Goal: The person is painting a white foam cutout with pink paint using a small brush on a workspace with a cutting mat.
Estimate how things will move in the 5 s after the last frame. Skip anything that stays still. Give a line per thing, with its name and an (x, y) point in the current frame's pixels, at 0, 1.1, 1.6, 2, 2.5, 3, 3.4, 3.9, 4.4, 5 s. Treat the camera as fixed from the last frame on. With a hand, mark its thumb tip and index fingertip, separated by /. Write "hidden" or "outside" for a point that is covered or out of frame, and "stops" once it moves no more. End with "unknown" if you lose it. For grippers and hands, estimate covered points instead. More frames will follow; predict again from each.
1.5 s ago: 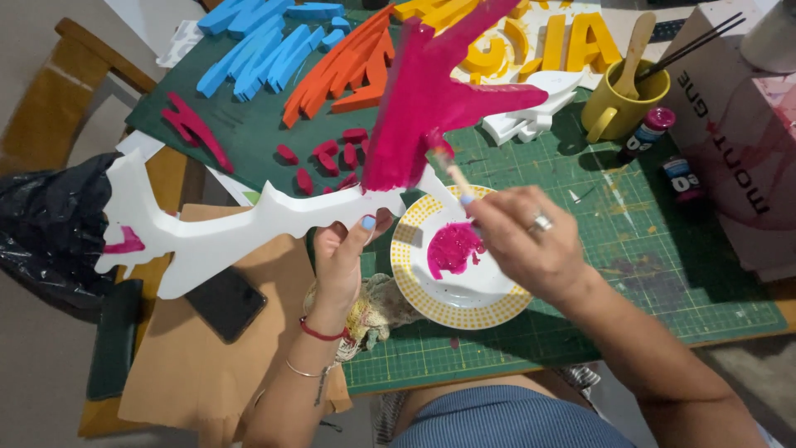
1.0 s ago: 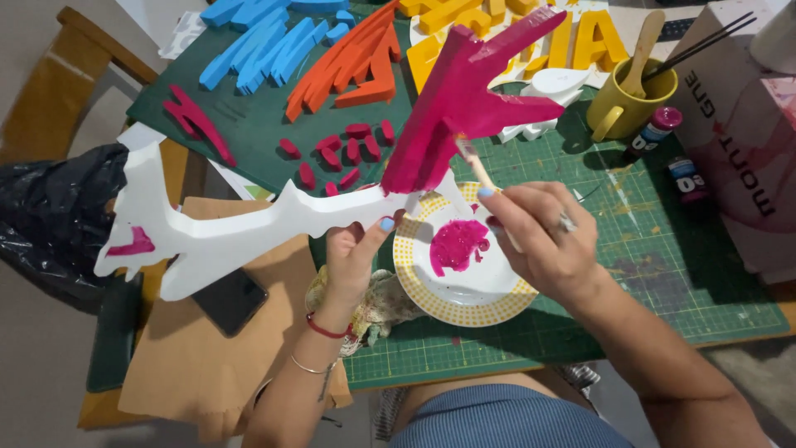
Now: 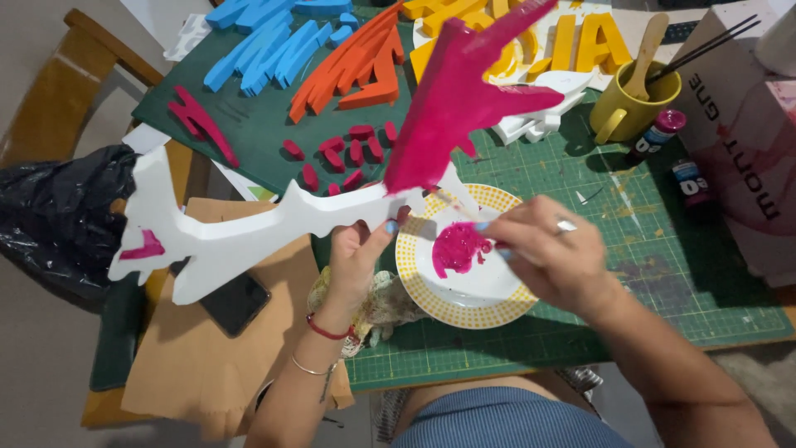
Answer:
white and pink foam cutout: (388, 199) (364, 191) (366, 192) (366, 190) (375, 202) (375, 200) (376, 199) (380, 201) stops
small wooden paintbrush: (480, 221) (506, 252) (502, 251) (519, 236) (462, 214) (460, 223) (462, 225) (458, 215) (475, 179) (489, 181)
left hand: (397, 219)/(394, 193) (371, 212)/(362, 188) (373, 212)/(372, 194) (376, 209)/(376, 204) (387, 222)/(379, 194) (379, 222)/(368, 191) (380, 220)/(371, 190) (385, 222)/(371, 190) (384, 223)/(375, 193) (385, 222)/(377, 193)
right hand: (503, 245)/(482, 233) (521, 268)/(507, 255) (510, 266)/(498, 253) (546, 254)/(530, 245) (475, 240)/(462, 234) (475, 249)/(463, 242) (475, 249)/(462, 244) (471, 242)/(460, 234) (484, 210)/(474, 202) (504, 211)/(496, 204)

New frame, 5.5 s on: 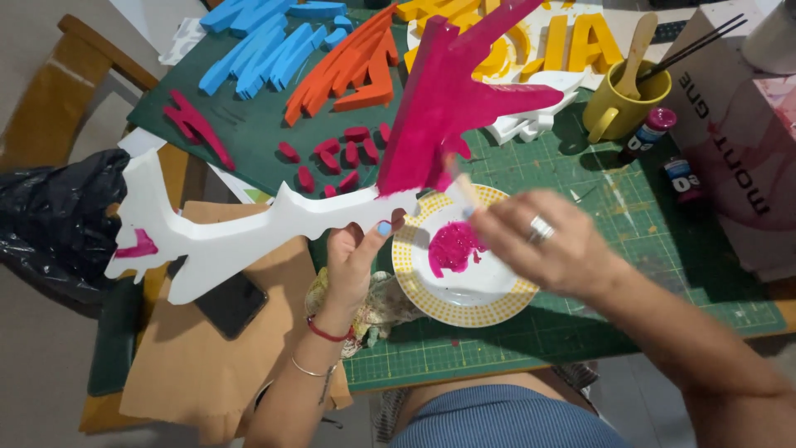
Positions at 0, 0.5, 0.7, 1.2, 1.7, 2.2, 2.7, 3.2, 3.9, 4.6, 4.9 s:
small wooden paintbrush: (469, 199) (475, 180) (468, 231) (510, 127) (564, 81) (456, 184) (487, 140) (467, 224) (449, 254) (591, 116) (566, 143)
left hand: (385, 222)/(379, 194) (388, 226)/(389, 200) (387, 225)/(382, 194) (389, 227)/(399, 215) (388, 226)/(394, 204) (391, 228)/(387, 202) (393, 227)/(390, 203) (384, 223)/(378, 195) (384, 224)/(384, 198) (386, 226)/(387, 197) (387, 226)/(393, 210)
right hand: (486, 226)/(474, 221) (480, 205)/(480, 199) (481, 256)/(475, 247) (525, 151)/(507, 146) (571, 123)/(565, 103) (472, 213)/(463, 210) (498, 172)/(488, 165) (480, 239)/(466, 233) (477, 285)/(454, 268) (620, 117)/(604, 118) (591, 152)/(581, 148)

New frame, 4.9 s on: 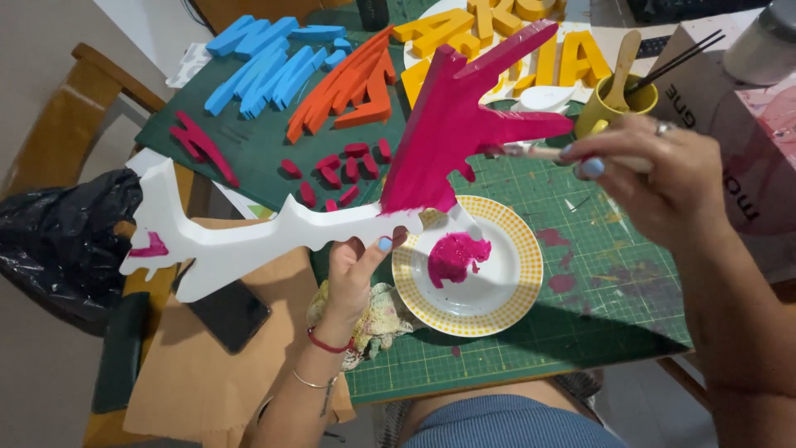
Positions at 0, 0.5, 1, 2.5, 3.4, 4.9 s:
white and pink foam cutout: (383, 219) (378, 215) (349, 216) (337, 206) (345, 211) (348, 209)
small wooden paintbrush: (556, 154) (487, 223) (533, 246) (479, 266) (474, 246) (483, 252)
left hand: (388, 237)/(393, 222) (380, 235)/(376, 211) (354, 234)/(362, 205) (333, 218)/(340, 199) (342, 226)/(352, 212) (341, 226)/(352, 210)
right hand: (579, 162)/(570, 159) (512, 250)/(494, 243) (560, 270)/(544, 261) (493, 284)/(482, 280) (495, 273)/(485, 259) (507, 276)/(494, 265)

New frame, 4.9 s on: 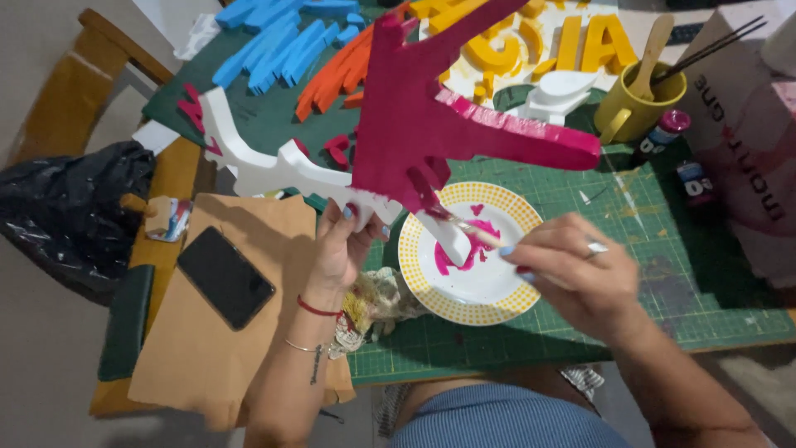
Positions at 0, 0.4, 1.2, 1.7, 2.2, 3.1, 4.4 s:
small wooden paintbrush: (495, 241) (509, 250) (534, 238) (489, 232) (501, 249) (517, 240) (468, 261)
left hand: (347, 209)/(359, 192) (353, 217)/(350, 212) (353, 208)/(353, 207) (349, 211)/(354, 211) (345, 207)/(346, 192) (345, 209)/(352, 195) (347, 200)/(349, 200)
right hand: (518, 268)/(506, 256) (521, 261)/(508, 249) (550, 259)/(540, 238) (513, 256)/(500, 239) (529, 272)/(510, 257) (547, 256)/(530, 245) (485, 277)/(473, 272)

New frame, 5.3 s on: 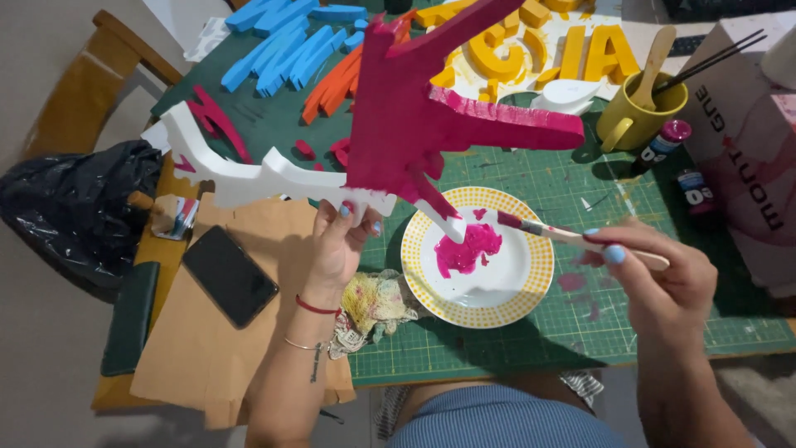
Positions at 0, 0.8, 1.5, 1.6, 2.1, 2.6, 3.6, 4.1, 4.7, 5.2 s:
white and pink foam cutout: (350, 192) (353, 199) (358, 200) (356, 200) (357, 202) (336, 192) (341, 190) (346, 192) (373, 194) (361, 186)
small wooden paintbrush: (572, 238) (521, 246) (518, 243) (510, 255) (524, 242) (528, 240) (531, 247) (514, 252) (499, 238) (487, 242)
left hand: (350, 210)/(345, 224) (351, 216)/(354, 188) (355, 214)/(363, 197) (353, 214)/(361, 196) (352, 217)/(360, 199) (337, 206)/(344, 191) (340, 203)/(344, 184) (344, 203)/(346, 182) (371, 209)/(372, 187) (359, 203)/(356, 187)
right hand: (609, 246)/(594, 236) (541, 267)/(532, 255) (532, 265)/(521, 248) (525, 275)/(514, 262) (547, 259)/(533, 246) (548, 261)/(534, 243) (552, 265)/(537, 253) (532, 271)/(522, 260) (513, 264)/(504, 256) (501, 266)/(490, 260)

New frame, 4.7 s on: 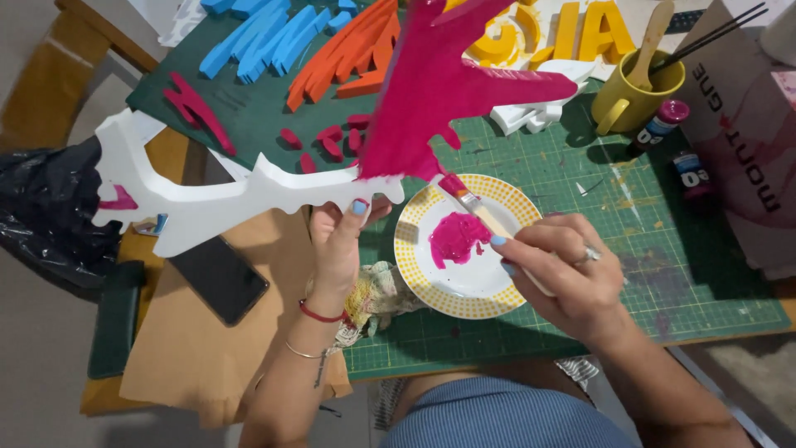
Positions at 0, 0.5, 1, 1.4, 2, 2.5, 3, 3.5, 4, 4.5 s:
white and pink foam cutout: (362, 184) (350, 177) (334, 171) (335, 171) (338, 173) (328, 163) (333, 164) stops
small wooden paintbrush: (495, 229) (482, 233) (485, 235) (487, 232) (531, 236) (532, 230) (476, 233) (479, 223) (492, 220) (502, 225)
left hand: (361, 201)/(361, 177) (348, 195)/(344, 177) (329, 187)/(327, 175) (332, 189)/(330, 176) (337, 196)/(328, 173) (332, 191)/(326, 166) (332, 190)/(334, 175) stops
right hand: (510, 255)/(500, 248) (497, 257)/(486, 252) (501, 257)/(489, 252) (503, 257)/(493, 251) (555, 256)/(543, 247) (556, 249)/(542, 238) (497, 253)/(479, 247) (500, 244)/(481, 239) (518, 242)/(498, 235) (529, 245)/(511, 236)

